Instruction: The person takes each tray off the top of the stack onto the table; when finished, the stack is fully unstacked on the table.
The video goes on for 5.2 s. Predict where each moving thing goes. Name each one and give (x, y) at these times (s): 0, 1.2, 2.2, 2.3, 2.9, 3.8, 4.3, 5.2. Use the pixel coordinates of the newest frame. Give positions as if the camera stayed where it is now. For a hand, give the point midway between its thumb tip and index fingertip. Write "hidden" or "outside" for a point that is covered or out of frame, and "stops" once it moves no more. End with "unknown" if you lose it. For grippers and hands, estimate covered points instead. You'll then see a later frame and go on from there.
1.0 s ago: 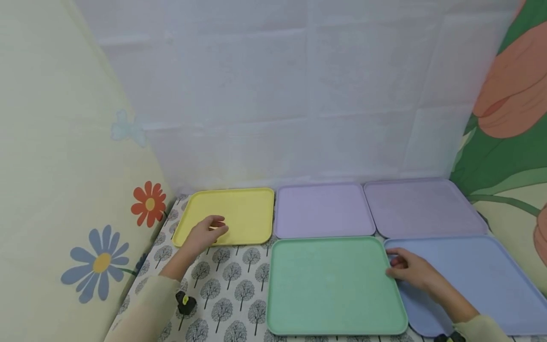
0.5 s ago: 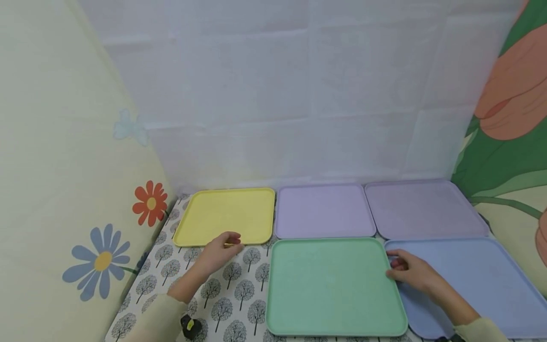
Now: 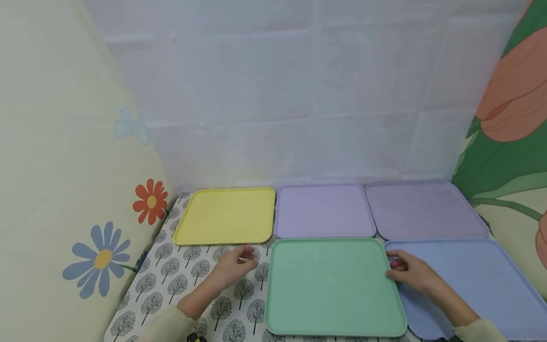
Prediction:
green tray: (333, 284) (333, 284) (334, 284) (333, 284) (331, 284) (316, 283) (298, 282) (240, 271)
left hand: (239, 254) (253, 275) (256, 277) (256, 276) (252, 277) (242, 271) (225, 267) (172, 261)

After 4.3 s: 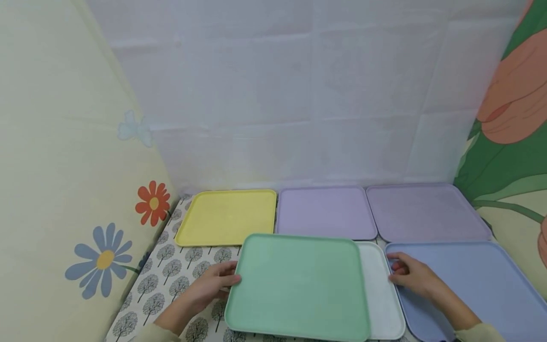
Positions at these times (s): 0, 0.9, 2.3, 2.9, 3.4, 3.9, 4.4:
green tray: (299, 284) (241, 272) (204, 283) (205, 287) stops
left hand: (226, 268) (174, 262) (138, 268) (140, 270) (141, 270) (144, 269) (161, 253)

